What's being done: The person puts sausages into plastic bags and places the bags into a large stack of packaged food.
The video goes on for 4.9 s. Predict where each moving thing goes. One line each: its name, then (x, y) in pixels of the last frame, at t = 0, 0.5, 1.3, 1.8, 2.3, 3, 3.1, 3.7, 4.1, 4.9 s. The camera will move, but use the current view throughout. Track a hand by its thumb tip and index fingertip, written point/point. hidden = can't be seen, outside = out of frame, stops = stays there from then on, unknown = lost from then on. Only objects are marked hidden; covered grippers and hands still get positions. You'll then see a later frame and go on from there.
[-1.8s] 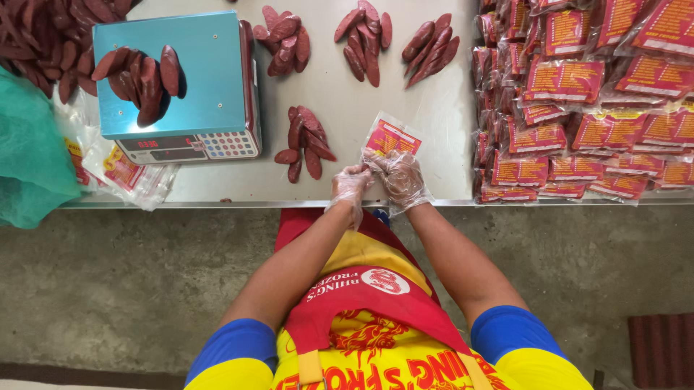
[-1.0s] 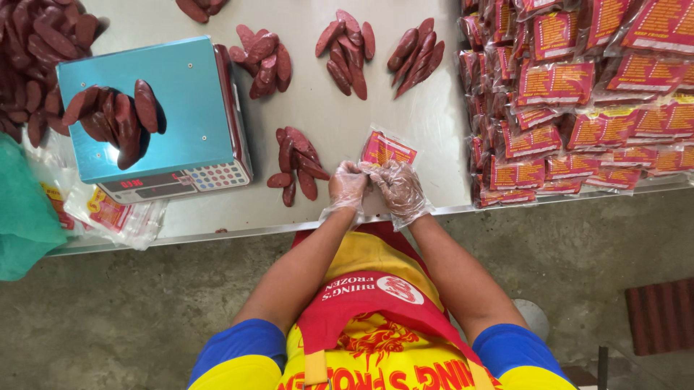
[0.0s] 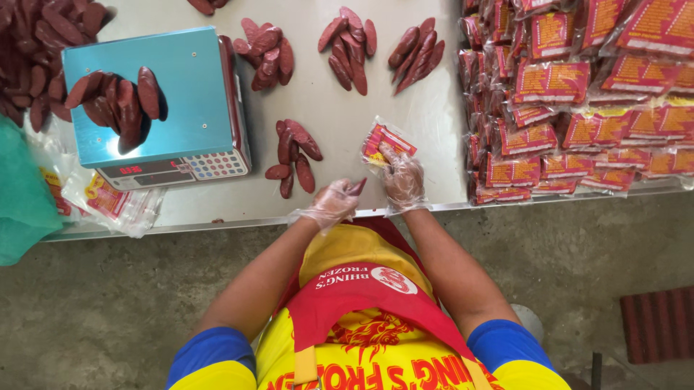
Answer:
red and yellow printed plastic bag: (387, 146) (385, 149) (387, 149) (385, 148) (387, 152) (402, 153) (400, 152) (391, 162) stops
red sausage slice: (305, 174) (305, 174) (305, 175) (338, 185) (375, 182) hidden hidden hidden hidden hidden
red sausage slice: (304, 140) (304, 140) (304, 140) (304, 140) (304, 140) (304, 140) (304, 140) (304, 140) (305, 136) (325, 160)
left hand: (357, 198)/(353, 195) (376, 180)/(368, 174) (307, 171)/(293, 170) (341, 196)/(332, 187) (373, 184)/(373, 181) (399, 176)/(390, 171) (396, 178)/(392, 174) (291, 146)/(298, 127) (297, 136)/(309, 143) (331, 166)/(333, 157)
right hand: (388, 168)/(383, 147) (380, 171)/(376, 156) (395, 175)/(383, 149) (398, 172)/(391, 141) (399, 187)/(401, 154) (403, 196)/(391, 163) (403, 196)/(391, 163) (414, 178)/(405, 169) (409, 172)/(403, 165) (343, 194)/(341, 185)

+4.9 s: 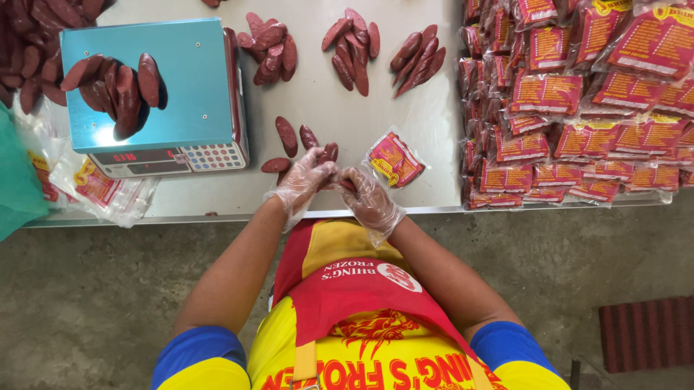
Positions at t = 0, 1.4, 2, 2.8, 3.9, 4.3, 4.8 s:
red sausage slice: (329, 155) (367, 191) (380, 194) hidden hidden hidden hidden
red sausage slice: (286, 142) (286, 142) (286, 142) (286, 142) (319, 171) (323, 186) (365, 185)
left hand: (333, 161)/(334, 154) (355, 197)/(355, 192) (379, 201)/(369, 198) (371, 188)/(372, 185) (331, 189)/(347, 177) (313, 187)/(311, 184) (360, 193)/(369, 184)
right hand: (344, 190)/(343, 180) (405, 172)/(396, 172) (407, 176)/(398, 175) (366, 181)/(363, 173) (385, 154)/(371, 148) (370, 168)/(382, 149) (384, 181)/(389, 175)

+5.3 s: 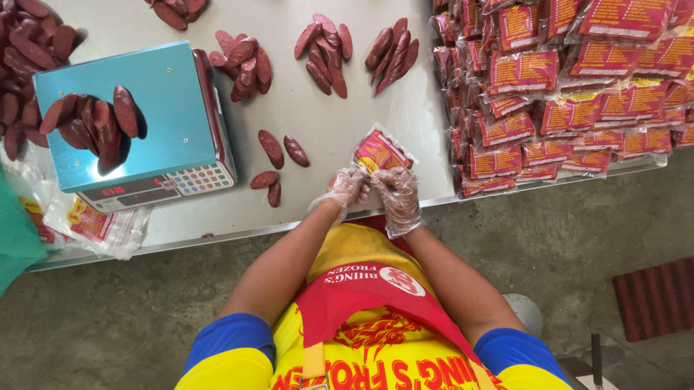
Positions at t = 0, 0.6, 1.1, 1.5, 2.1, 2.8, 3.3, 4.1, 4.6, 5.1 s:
red sausage slice: (296, 152) (289, 145) (350, 183) hidden hidden hidden hidden hidden hidden hidden
red sausage slice: (265, 180) (265, 180) (265, 180) (265, 180) (264, 172) (363, 182) (372, 177) hidden hidden hidden
red sausage slice: (274, 194) (274, 194) (274, 194) (274, 194) (274, 194) (274, 194) (274, 194) (274, 194) (294, 191) (368, 187)
left hand: (364, 173)/(369, 181) (288, 158)/(288, 141) (345, 191)/(341, 183) (354, 168)/(353, 166) (267, 181)/(279, 172) (361, 186)/(351, 181) (369, 182)/(356, 182) (359, 191)/(360, 182) (287, 199)/(290, 187) (372, 182)/(369, 182)
right hand: (374, 183)/(376, 175) (365, 175)/(361, 162) (363, 178)/(357, 163) (362, 180)/(357, 166) (370, 177)/(359, 162) (382, 186)/(388, 184) (383, 188)/(389, 184) (382, 188)/(386, 185) (381, 186)/(379, 169) (380, 190)/(378, 171)

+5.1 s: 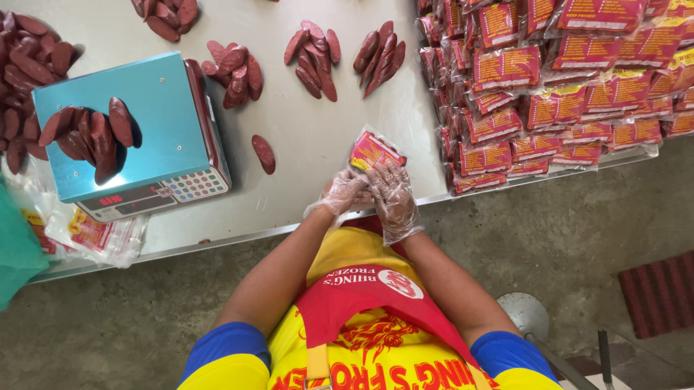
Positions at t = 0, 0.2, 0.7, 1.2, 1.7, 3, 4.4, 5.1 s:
red and yellow printed plastic bag: (375, 155) (377, 156) (379, 153) (377, 154) (377, 155) (383, 154) (377, 162) (386, 176)
red sausage slice: (264, 154) (264, 154) (264, 154) (264, 154) (310, 167) hidden hidden hidden
left hand: (367, 182)/(364, 181) (369, 172)/(362, 180) (372, 173)/(373, 167) (336, 175)/(340, 171) (309, 179)/(305, 170) (361, 160)/(360, 153) (355, 175)/(370, 163) (389, 166)/(387, 173)
right hand: (374, 188)/(371, 170) (375, 188)/(372, 170) (375, 186)/(370, 170) (374, 185)/(369, 168) (369, 184)/(369, 176) (363, 189)/(379, 158) (398, 190)/(392, 178) (416, 158)/(397, 150)

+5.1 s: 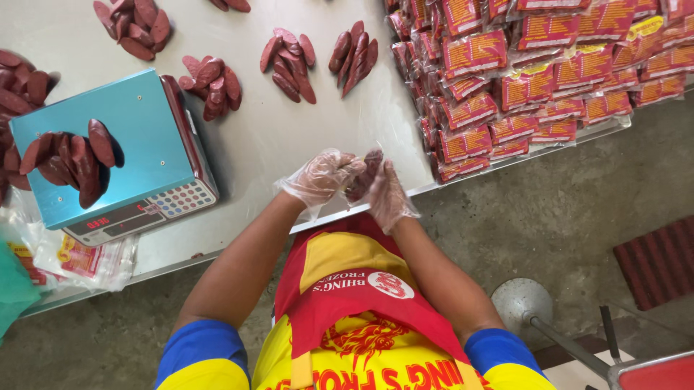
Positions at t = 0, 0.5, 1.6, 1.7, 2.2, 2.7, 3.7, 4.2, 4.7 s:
red and yellow printed plastic bag: (364, 177) (366, 203) (342, 188) (343, 186) (354, 170) (328, 210) (296, 202) outside outside
left hand: (364, 165)/(364, 172) (365, 202)/(371, 156) (332, 183)/(326, 183) (329, 182)/(328, 187) (341, 172)/(350, 160) (325, 218)/(323, 197) (286, 203)/(290, 193) outside outside
right hand: (393, 157)/(375, 151) (374, 173)/(347, 181) (350, 185)/(351, 188) (353, 176)/(352, 179) (365, 160)/(362, 151) (338, 203)/(334, 189) (328, 194)/(316, 188) (426, 190)/(405, 172) (459, 125)/(427, 120)

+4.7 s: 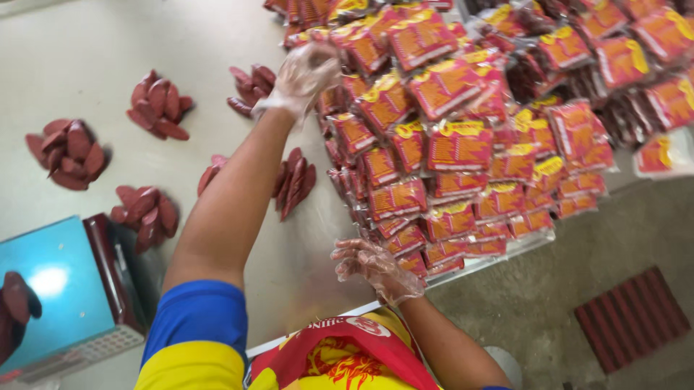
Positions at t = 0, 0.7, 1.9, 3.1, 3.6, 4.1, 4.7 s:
bunch of red sausage slices: (293, 182) (268, 262) (193, 311) (193, 314) (199, 298) stops
left hand: (333, 67)/(332, 59) (283, 270)/(287, 259) outside outside outside outside outside/(65, 389)
right hand: (363, 256)/(340, 243) (300, 232)/(302, 213) (168, 322)/(165, 302) (174, 316)/(164, 301) (156, 310)/(159, 290) outside outside/(112, 383)

